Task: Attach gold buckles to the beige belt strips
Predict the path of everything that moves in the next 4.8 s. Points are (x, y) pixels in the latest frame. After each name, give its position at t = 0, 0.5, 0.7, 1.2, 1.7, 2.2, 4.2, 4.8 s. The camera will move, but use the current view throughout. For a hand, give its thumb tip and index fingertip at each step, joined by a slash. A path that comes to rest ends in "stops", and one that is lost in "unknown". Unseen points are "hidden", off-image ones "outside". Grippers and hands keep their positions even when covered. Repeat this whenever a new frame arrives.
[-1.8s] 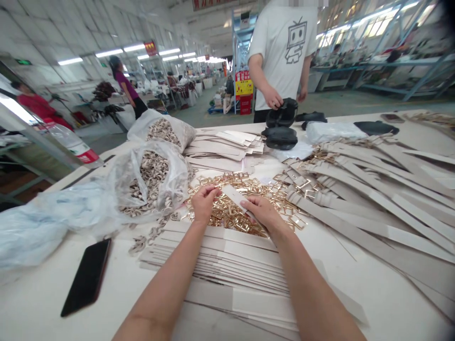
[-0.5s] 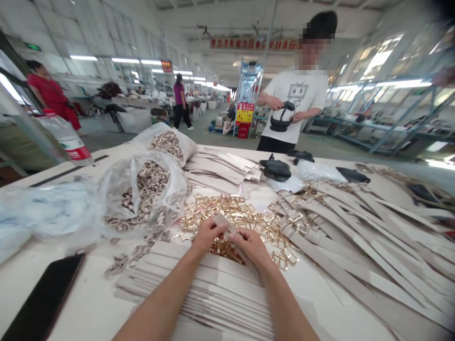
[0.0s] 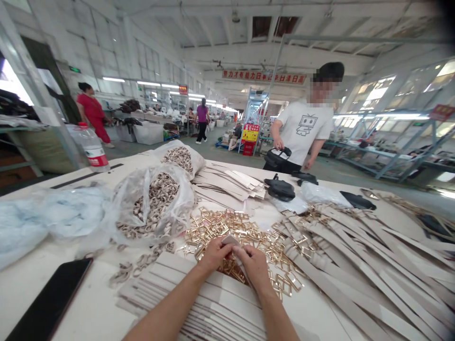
beige belt strip: (235, 245) (237, 253) (236, 249) (237, 253) (241, 247) (235, 261) (251, 270) (259, 243)
left hand: (236, 245)/(236, 247) (239, 252)/(237, 251) (237, 247)/(233, 247) (239, 257)/(239, 252) (242, 241)/(233, 242) (234, 253)/(233, 256) (221, 253)/(216, 258) (223, 251)/(224, 247)
right hand: (237, 246)/(243, 259) (240, 254)/(248, 264) (240, 255)/(250, 264) (237, 256)/(237, 263) (245, 251)/(242, 260) (236, 268)/(233, 264) (192, 238)/(196, 239) (232, 249)/(231, 251)

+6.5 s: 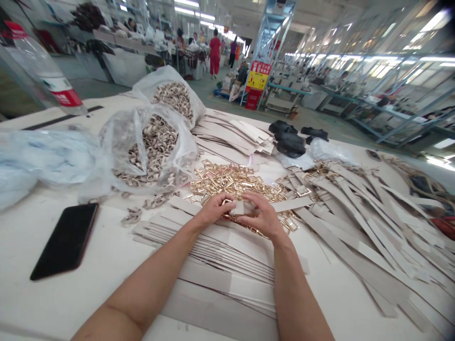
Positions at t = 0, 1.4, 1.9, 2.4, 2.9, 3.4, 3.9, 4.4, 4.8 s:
beige belt strip: (281, 207) (242, 214) (246, 216) (250, 223) (248, 218) (251, 223) (253, 226) (362, 170) hidden
gold buckle: (230, 206) (227, 209) (230, 208) (236, 212) (234, 209) (234, 210) (235, 216) (342, 160) hidden
left hand: (237, 205)/(235, 204) (233, 208)/(232, 206) (232, 208)/(232, 204) (238, 214)/(241, 209) (239, 210)/(238, 205) (246, 221)/(248, 204) (239, 227)/(243, 215) (238, 228)/(241, 220) (238, 230)/(236, 222)
right hand: (238, 218)/(241, 201) (242, 219)/(242, 205) (237, 219)/(239, 207) (246, 216)/(248, 218) (243, 216)/(245, 217) (243, 216)/(248, 220) (245, 219)/(249, 225) (346, 164)/(362, 156) (235, 226)/(234, 224)

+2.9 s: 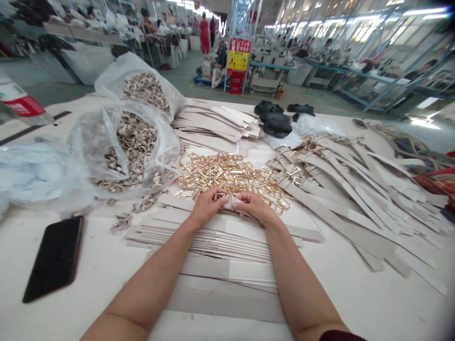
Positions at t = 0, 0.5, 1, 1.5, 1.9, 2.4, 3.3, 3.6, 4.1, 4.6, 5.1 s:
beige belt strip: (238, 207) (240, 210) (243, 213) (343, 141) hidden hidden hidden hidden hidden hidden hidden
gold buckle: (223, 200) (223, 201) (224, 207) (323, 134) hidden hidden hidden hidden hidden hidden hidden
beige belt strip: (179, 203) (179, 203) (179, 203) (179, 203) (179, 203) (241, 203) (236, 205) (231, 200) (222, 192) (212, 201) (210, 203)
left hand: (228, 200)/(227, 195) (235, 210)/(236, 193) (230, 217)/(232, 204) (229, 217)/(231, 209) (230, 220)/(227, 212) (223, 205)/(224, 209) (218, 209)/(226, 192) (217, 193)/(217, 192) (155, 200)/(159, 201) (136, 210)/(137, 209) (122, 208)/(118, 213)
right hand: (232, 205)/(236, 206) (231, 206)/(238, 208) (234, 208)/(239, 213) (327, 138)/(342, 127) (226, 216)/(226, 215) (242, 212)/(244, 211) (225, 204)/(229, 208) (216, 207)/(218, 201) (221, 201)/(220, 202) (213, 210)/(214, 213) (214, 211)/(216, 216)

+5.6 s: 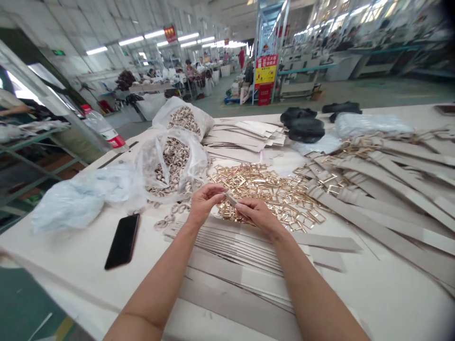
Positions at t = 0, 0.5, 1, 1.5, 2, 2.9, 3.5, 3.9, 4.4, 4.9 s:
beige belt strip: (233, 202) (237, 201) (234, 201) (233, 200) (234, 198) (230, 201) (233, 204) (247, 189) (258, 180) (257, 181)
small beige keeper loop: (225, 193) (228, 196) (228, 195) (228, 194) (229, 195) (236, 203) (242, 205) hidden hidden hidden
left hand: (224, 196)/(222, 191) (227, 198)/(228, 193) (227, 198)/(226, 196) (230, 201)/(228, 198) (226, 196)/(229, 187) (232, 199)/(235, 195) (240, 208)/(237, 209) (245, 197)/(245, 196) (240, 208)/(242, 206) (239, 215)/(240, 216)
right hand: (236, 206)/(239, 216) (238, 203)/(242, 215) (236, 203)/(236, 210) (234, 202)/(236, 212) (236, 204)/(234, 203) (240, 207)/(246, 213) (245, 208)/(245, 203) (258, 194)/(255, 191) (268, 187)/(265, 187) (267, 188)/(263, 189)

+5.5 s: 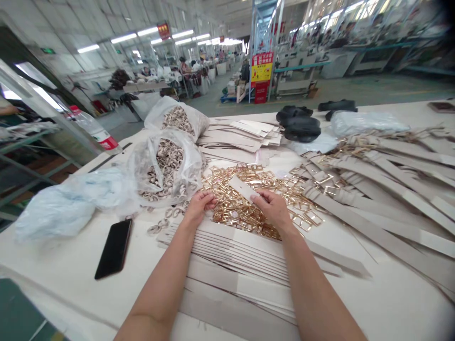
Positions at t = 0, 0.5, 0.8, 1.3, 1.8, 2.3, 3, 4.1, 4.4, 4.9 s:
beige belt strip: (244, 189) (233, 195) (232, 199) (235, 197) (237, 197) (240, 192) (243, 202) (232, 198) (231, 198) (231, 202)
gold buckle: (214, 201) (215, 197) (214, 199) (217, 201) (226, 199) (219, 198) (227, 196) hidden hidden hidden
left hand: (215, 196)/(214, 196) (214, 193)/(214, 193) (219, 198)/(219, 195) (217, 197)/(217, 198) (231, 199)/(228, 200) (219, 194)/(219, 195) (223, 202)/(222, 201) (230, 201)/(232, 200) (230, 201)/(232, 206) (227, 201)/(235, 202)
right hand: (253, 198)/(252, 196) (242, 203)/(243, 201) (241, 205)/(241, 204) (243, 203)/(243, 203) (245, 205)/(244, 207) (247, 201)/(248, 200) (250, 209)/(250, 207) (240, 205)/(247, 212) stops

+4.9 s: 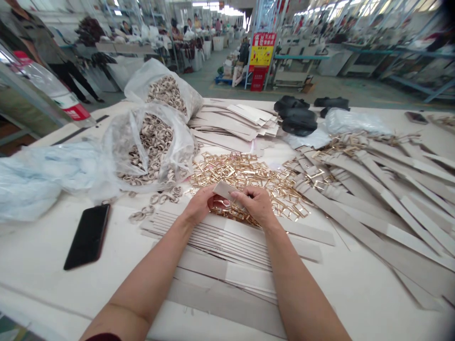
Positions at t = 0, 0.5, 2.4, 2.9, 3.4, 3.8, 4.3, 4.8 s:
beige belt strip: (225, 191) (233, 207) (205, 191) (270, 206) (273, 208) (270, 207) (269, 207) (278, 211)
left hand: (222, 190)/(229, 191) (232, 202)/(225, 201) unknown
right hand: (233, 194)/(244, 204) (234, 198)/(240, 209) (194, 189)/(205, 191) (228, 196)/(229, 195) (233, 197)/(231, 196) (228, 197)/(232, 192) (226, 200)/(227, 192) (230, 209)/(232, 189)

